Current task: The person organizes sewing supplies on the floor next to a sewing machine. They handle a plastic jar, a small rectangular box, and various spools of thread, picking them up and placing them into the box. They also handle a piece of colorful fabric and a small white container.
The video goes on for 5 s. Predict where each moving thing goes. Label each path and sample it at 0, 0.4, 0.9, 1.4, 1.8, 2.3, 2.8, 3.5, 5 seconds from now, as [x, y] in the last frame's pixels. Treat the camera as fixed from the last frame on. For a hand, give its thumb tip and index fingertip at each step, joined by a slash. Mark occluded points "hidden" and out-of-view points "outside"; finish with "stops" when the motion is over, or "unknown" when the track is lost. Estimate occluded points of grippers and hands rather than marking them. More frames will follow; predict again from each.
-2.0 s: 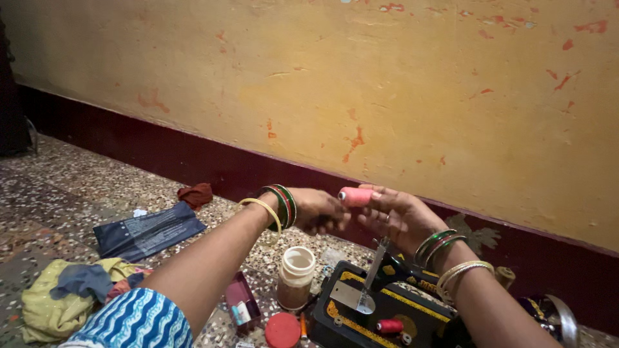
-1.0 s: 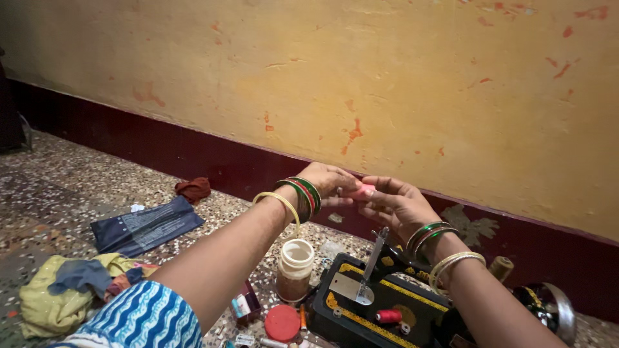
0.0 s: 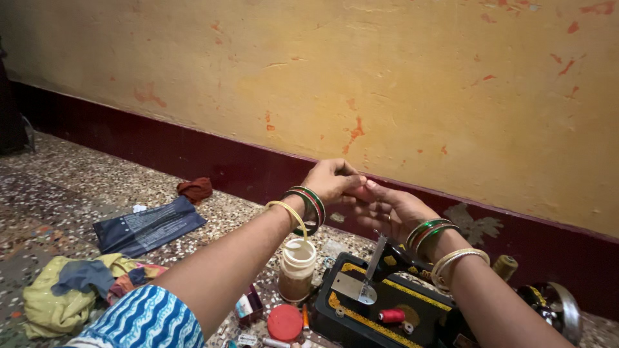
pink thread spool: [361, 189] [359, 199] [353, 200] [319, 217] [293, 231] [283, 248] [305, 259] hidden hidden
left hand: [362, 178]/[358, 178] [352, 184]/[349, 184] [350, 195]/[356, 196] [326, 214]/[324, 212] [296, 235]/[291, 224] [286, 248]/[278, 236] [302, 258]/[309, 247] [289, 264]/[297, 248] [286, 274]/[288, 258]
right hand: [370, 185]/[359, 190] [366, 192]/[365, 188] [378, 173]/[378, 180] [320, 213]/[318, 213] [304, 252]/[306, 230] [308, 283]/[308, 276] [313, 286]/[314, 275] [316, 296]/[313, 286] [309, 291]/[311, 271]

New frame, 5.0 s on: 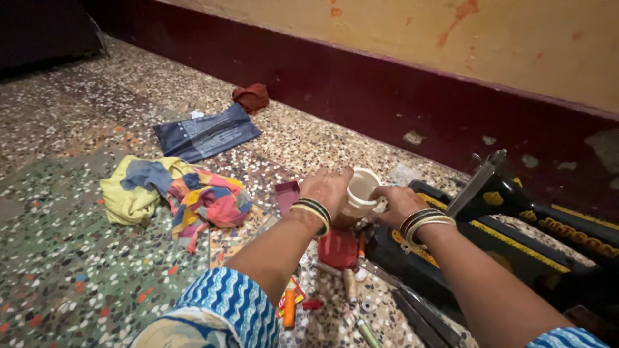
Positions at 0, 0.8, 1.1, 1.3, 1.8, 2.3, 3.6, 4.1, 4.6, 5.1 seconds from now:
open plastic jar with white rim: [356, 198] [354, 195] [338, 204] stops
beige thread spool: [350, 285] [350, 285] [350, 285] [350, 285] [350, 285] [350, 285] [350, 285] [350, 285] [354, 276] [357, 267]
left hand: [343, 196]/[347, 177] [346, 205]/[355, 186] [321, 218]/[341, 198] [310, 229]/[328, 208] [308, 241]/[325, 220] [317, 235]/[323, 229] [339, 285]/[343, 282] [328, 258]/[336, 229] [345, 287]/[364, 274] [357, 262]/[353, 253]
right hand: [370, 220]/[374, 197] [361, 225]/[358, 184] [359, 232]/[355, 197] [357, 236]/[353, 205] [342, 254]/[330, 229] [346, 245]/[334, 211] [349, 285]/[358, 275] [364, 258]/[364, 240] [370, 293]/[367, 283] [361, 252]/[365, 252]

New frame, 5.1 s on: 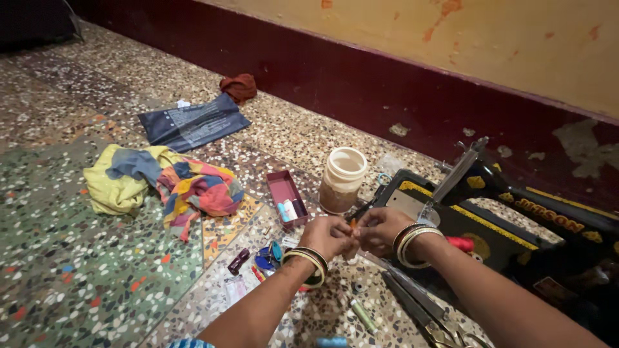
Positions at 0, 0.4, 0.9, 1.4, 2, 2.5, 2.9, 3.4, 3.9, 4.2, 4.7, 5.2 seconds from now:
beige thread spool: [352, 247] [366, 233] [362, 215] [373, 210] [379, 201] [372, 206] [342, 201] [218, 151] [340, 179] [485, 156] [409, 174] [444, 235]
left hand: [351, 243]/[347, 235] [326, 218]/[327, 217] [365, 218]/[361, 213] [345, 204]/[346, 205] [381, 203]/[381, 199] [371, 207]/[378, 206] [335, 197]/[344, 205] [223, 150]/[220, 152] [353, 179]/[356, 197] [245, 189]/[237, 195] [409, 218]/[408, 198] [346, 234]/[349, 178]
right hand: [355, 233]/[359, 233] [373, 219]/[372, 220] [364, 202]/[368, 216] [382, 191]/[384, 200] [386, 197]/[384, 206] [394, 201]/[395, 206] [435, 191]/[438, 188] [457, 160]/[458, 166] [338, 194]/[328, 178] [466, 161]/[465, 159] [392, 179]/[409, 199] [439, 247]/[437, 248]

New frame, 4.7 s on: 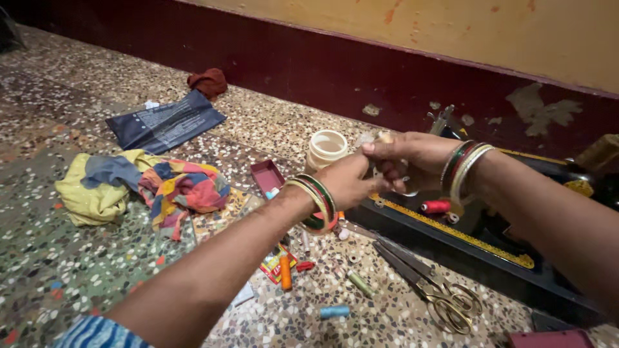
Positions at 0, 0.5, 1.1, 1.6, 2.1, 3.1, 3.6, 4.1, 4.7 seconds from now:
beige thread spool: [384, 139] [420, 192] [489, 155] [399, 178] [391, 197] [358, 148] [296, 172] [278, 185] hidden
left hand: [389, 182]/[386, 166] [333, 206]/[330, 155] [300, 176]/[307, 186] [396, 214]/[381, 197] [373, 231]/[356, 164] [343, 193]/[351, 198] [290, 172]/[296, 169] [276, 173]/[285, 171] [252, 204]/[259, 202]
right hand: [370, 148]/[387, 165] [417, 206]/[416, 207] [480, 167]/[484, 170] [408, 181]/[382, 183] [400, 206]/[382, 199] [369, 154]/[362, 148] [322, 188]/[314, 169] [290, 201]/[293, 172] [305, 225]/[301, 183]

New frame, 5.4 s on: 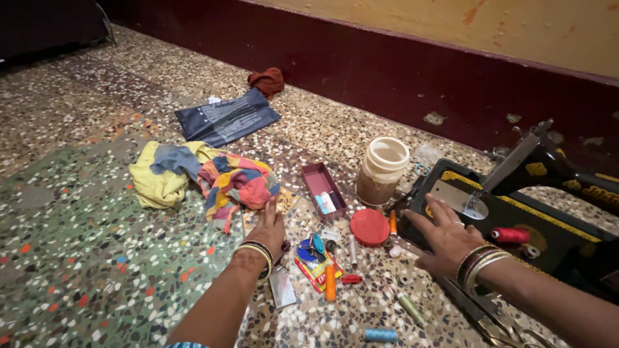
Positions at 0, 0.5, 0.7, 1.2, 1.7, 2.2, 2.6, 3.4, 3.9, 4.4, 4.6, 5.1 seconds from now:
maroon rectangular box: [323, 191] [323, 191] [323, 191] [323, 191] [323, 191] [323, 191] [323, 191] [322, 186] [335, 179] [339, 172] [352, 182] [359, 211]
bunch of white, blue and purple thread spools: [328, 202] [328, 202] [328, 202] [328, 202] [328, 202] [328, 202] [328, 202] [328, 202] [334, 215] [339, 229] [330, 224] [325, 219]
left hand: [274, 241]/[278, 211] [317, 240]/[317, 224] [308, 232]/[315, 229] [320, 222]/[321, 219] [327, 217]/[332, 213] [340, 202]/[343, 198] [336, 215]/[348, 196] [314, 204]/[294, 172] [327, 188]/[331, 192] [345, 214]/[347, 210] [336, 215]/[329, 206] [333, 222]/[326, 200]
right hand: [418, 266]/[408, 210] [403, 257]/[393, 210] [387, 255]/[376, 206] [383, 249]/[373, 219] [374, 268]/[363, 244] [392, 226]/[385, 206] [370, 218]/[365, 213] [349, 216]/[347, 196] [331, 189]/[333, 199] [347, 186]/[351, 177] [368, 176]/[359, 192] [391, 193]/[378, 212]

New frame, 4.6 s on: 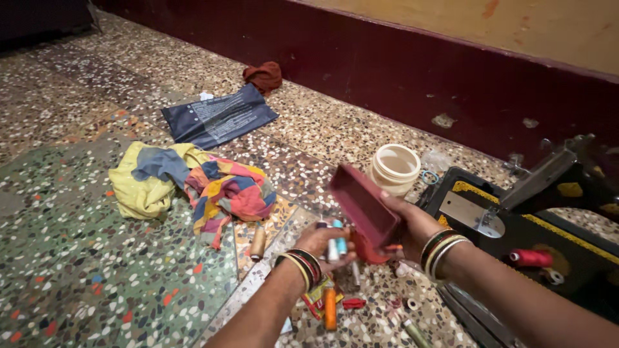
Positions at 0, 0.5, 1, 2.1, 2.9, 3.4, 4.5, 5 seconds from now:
maroon rectangular box: [366, 205] [370, 233] [373, 243] stops
bunch of white, blue and purple thread spools: [335, 244] [329, 238] [329, 242] [404, 256] [453, 315] [454, 335] hidden hidden
left hand: [341, 233]/[334, 221] [338, 241]/[330, 215] [341, 243]/[338, 222] [388, 201]/[417, 216] [433, 322]/[439, 292] outside/[454, 304] [341, 274]/[350, 267] [325, 253]/[330, 245]
right hand: [382, 194]/[370, 210] [404, 211]/[389, 231] [399, 245]/[395, 253] [389, 259]/[397, 240] [444, 334]/[459, 302] outside/[465, 306] [399, 336]/[388, 304] [385, 300]/[384, 287]

